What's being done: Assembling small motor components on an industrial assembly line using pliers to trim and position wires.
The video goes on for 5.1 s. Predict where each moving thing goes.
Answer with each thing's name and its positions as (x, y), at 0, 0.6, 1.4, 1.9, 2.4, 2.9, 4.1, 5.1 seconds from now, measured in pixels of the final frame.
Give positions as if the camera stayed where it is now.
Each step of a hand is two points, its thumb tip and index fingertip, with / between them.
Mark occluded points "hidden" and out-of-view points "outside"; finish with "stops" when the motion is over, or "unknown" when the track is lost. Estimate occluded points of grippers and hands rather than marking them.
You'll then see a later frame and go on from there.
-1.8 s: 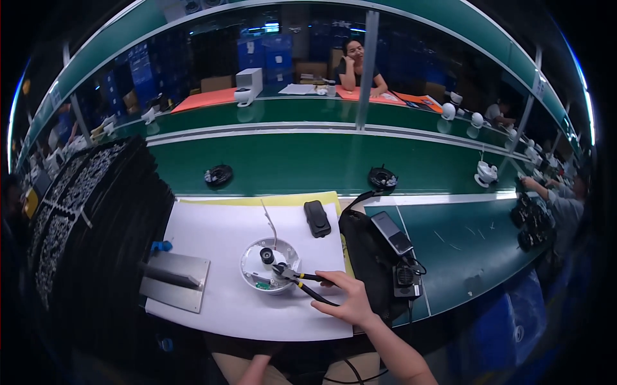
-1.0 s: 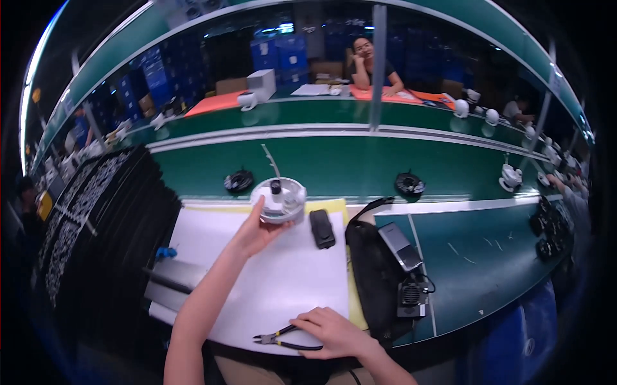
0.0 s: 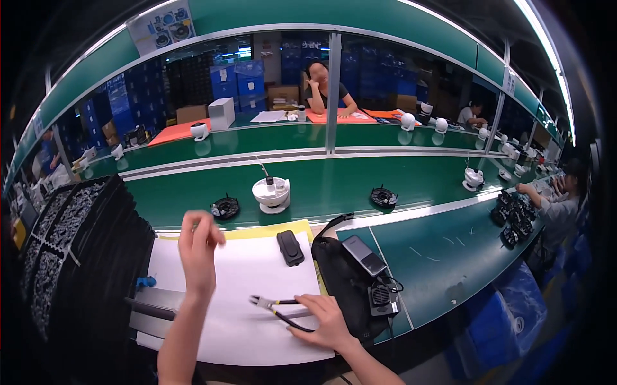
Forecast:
black and yellow cutting pliers: (276, 308) (260, 256) (245, 265) (240, 277) (238, 281) (242, 278) (237, 284) (228, 279)
left hand: (213, 221)/(219, 224) (250, 273)/(264, 269) (251, 272)/(253, 274) (249, 269)/(248, 275) (262, 276)/(261, 284) (255, 274)/(254, 285) (248, 275)/(242, 283) (237, 267)/(241, 284)
right hand: (294, 327)/(300, 300) (267, 269)/(260, 270) (259, 278)/(252, 282) (240, 302)/(246, 302) (240, 301)/(248, 303) (241, 300)/(242, 295) (239, 305)/(242, 308) (234, 300)/(237, 306)

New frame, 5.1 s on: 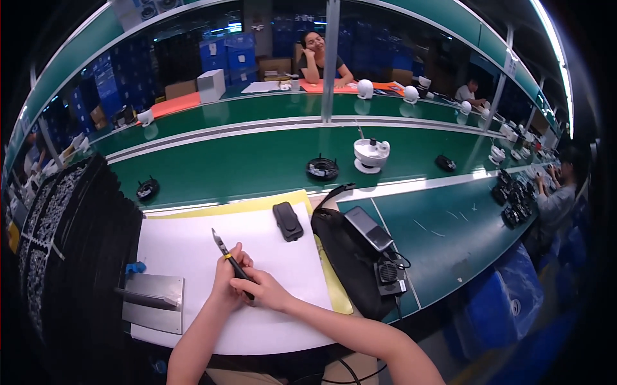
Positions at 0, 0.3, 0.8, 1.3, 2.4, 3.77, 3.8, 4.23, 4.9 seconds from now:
black and yellow cutting pliers: (228, 258) (240, 258) (239, 259) (241, 253) (239, 254) (223, 242) (223, 242) (224, 243) (248, 231)
left hand: (238, 244)/(243, 262) (249, 246)/(253, 262) (250, 249)/(251, 264) (250, 247)/(250, 261) (248, 244)/(248, 260) (230, 230)/(232, 243) (230, 230)/(232, 243) (232, 233)/(230, 245) (239, 240)/(246, 243)
right hand: (235, 281)/(239, 287) (243, 279)/(250, 288) (243, 279)/(250, 290) (244, 272)/(243, 283) (241, 274)/(247, 284) (226, 261)/(233, 267) (226, 261)/(233, 268) (224, 261)/(231, 268) (244, 236)/(245, 257)

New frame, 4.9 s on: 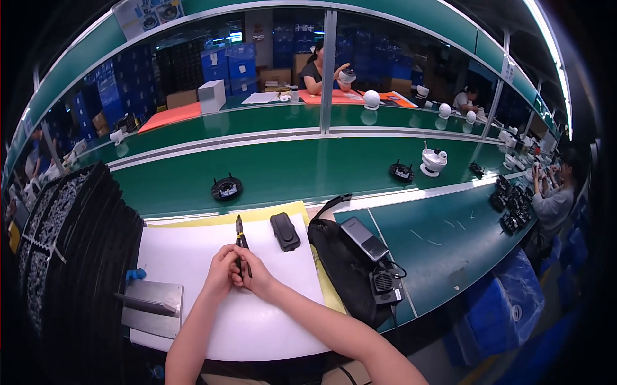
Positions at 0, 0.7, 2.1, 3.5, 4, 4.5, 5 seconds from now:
black and yellow cutting pliers: (241, 240) (237, 240) (232, 240) (224, 241) (221, 237) (218, 227) (223, 217)
left hand: (232, 249)/(239, 251) (235, 245)/(239, 248) (235, 243)/(240, 241) (224, 243)/(231, 243) (210, 238)/(232, 238) (206, 228)/(226, 227) (192, 209)/(185, 208)
right hand: (237, 245)/(238, 266) (239, 247)/(228, 260) (234, 263)/(239, 266) (223, 269)/(233, 267) (220, 264)/(234, 265) (215, 249)/(234, 254) (220, 239)/(233, 242)

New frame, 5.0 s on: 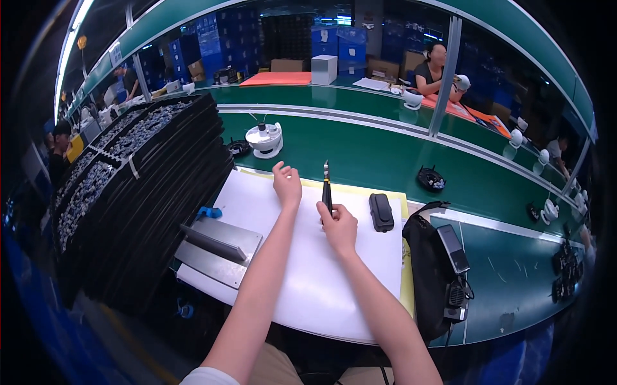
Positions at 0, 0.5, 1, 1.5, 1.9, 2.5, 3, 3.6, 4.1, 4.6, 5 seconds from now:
black and yellow cutting pliers: (327, 185) (329, 186) (338, 190) (347, 191) (368, 194) (361, 196) (357, 193) (356, 196) (357, 195) (371, 176) (340, 192)
white round motor housing with wires: (264, 139) (264, 139) (264, 139) (287, 137) (311, 148) (325, 232) (314, 228) stops
left hand: (291, 168)/(283, 165) (310, 178)/(297, 163) (287, 153)/(272, 160) (288, 146)/(278, 150) (304, 166)/(292, 161) (303, 249)/(295, 236) (294, 233)/(279, 209) (290, 218)/(289, 214) (289, 216)/(288, 213) (290, 212)/(289, 211) (295, 206)/(294, 206)
right hand: (318, 206)/(326, 212) (320, 208)/(332, 217) (333, 206)/(330, 217) (335, 207)/(334, 213) (357, 202)/(349, 205) (353, 199)/(342, 203) (349, 196)/(338, 205) (351, 199)/(338, 204) (354, 198)/(340, 203) (350, 206)/(364, 192) (366, 225)/(365, 187)

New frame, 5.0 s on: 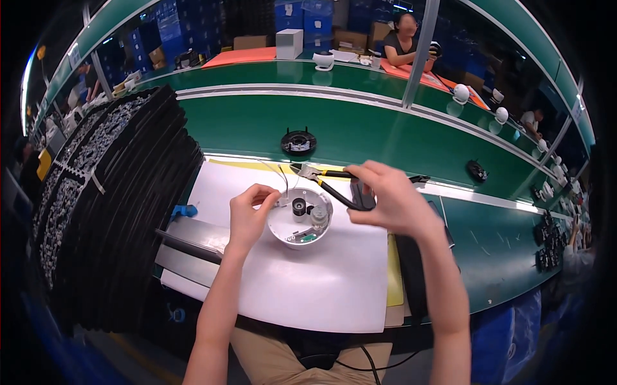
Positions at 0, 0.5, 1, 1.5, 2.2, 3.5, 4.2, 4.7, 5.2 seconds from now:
black and yellow cutting pliers: (325, 179) (309, 187) (310, 188) (308, 187) (304, 189) (336, 221) (328, 262) (358, 249) (350, 244)
white round motor housing with wires: (300, 217) (300, 217) (300, 217) (300, 217) (300, 217) (300, 217) (300, 217) (300, 217) (308, 193)
left hand: (276, 195)/(275, 195) (272, 198)/(272, 196) (272, 198)/(272, 196) (273, 197)/(273, 196) (273, 198)/(273, 196) (270, 298)/(268, 301) (298, 333)/(301, 334) (266, 267)/(261, 252) (284, 193)/(299, 198)
right hand: (356, 213)/(352, 172) (351, 193)/(328, 166) (352, 194)/(329, 166) (351, 193)/(328, 163) (346, 193)/(325, 167) (373, 248)/(361, 202) (351, 287)/(344, 252) (369, 282)/(361, 244) (366, 277)/(359, 239)

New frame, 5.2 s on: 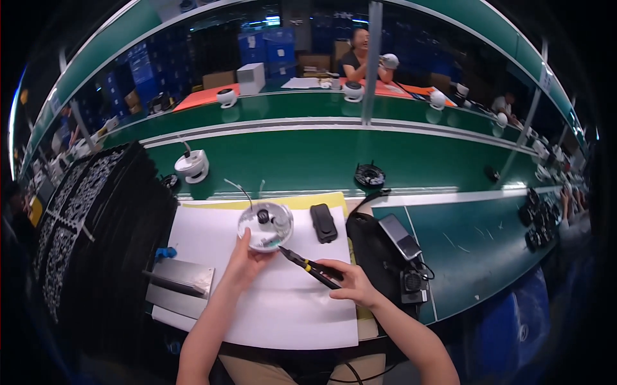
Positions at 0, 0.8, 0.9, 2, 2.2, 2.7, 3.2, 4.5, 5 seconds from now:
black and yellow cutting pliers: (309, 268) (305, 257) (308, 254) (316, 244) (316, 245) (316, 250) (312, 255) (320, 242) (302, 237)
white round motor housing with wires: (265, 226) (292, 161) (292, 161) (328, 158) stops
white round motor housing with wires: (192, 166) (192, 166) (192, 166) (192, 166) (192, 166) (192, 166) (244, 159) (266, 272) (266, 272)
left hand: (246, 229)/(263, 231) (278, 160)/(285, 164) (276, 164)/(283, 172) (270, 223)/(273, 226) (263, 210)/(264, 211) (244, 173)/(234, 180) (245, 162)/(239, 167) (250, 293)/(242, 278) (251, 256)/(253, 247)
right hand: (329, 296)/(319, 262) (320, 288)/(316, 256) (323, 282)/(318, 254) (331, 271)/(314, 263) (331, 271)/(316, 262) (331, 272)/(316, 264) (327, 278)/(311, 268) (340, 279)/(336, 243) (333, 263)/(322, 223)

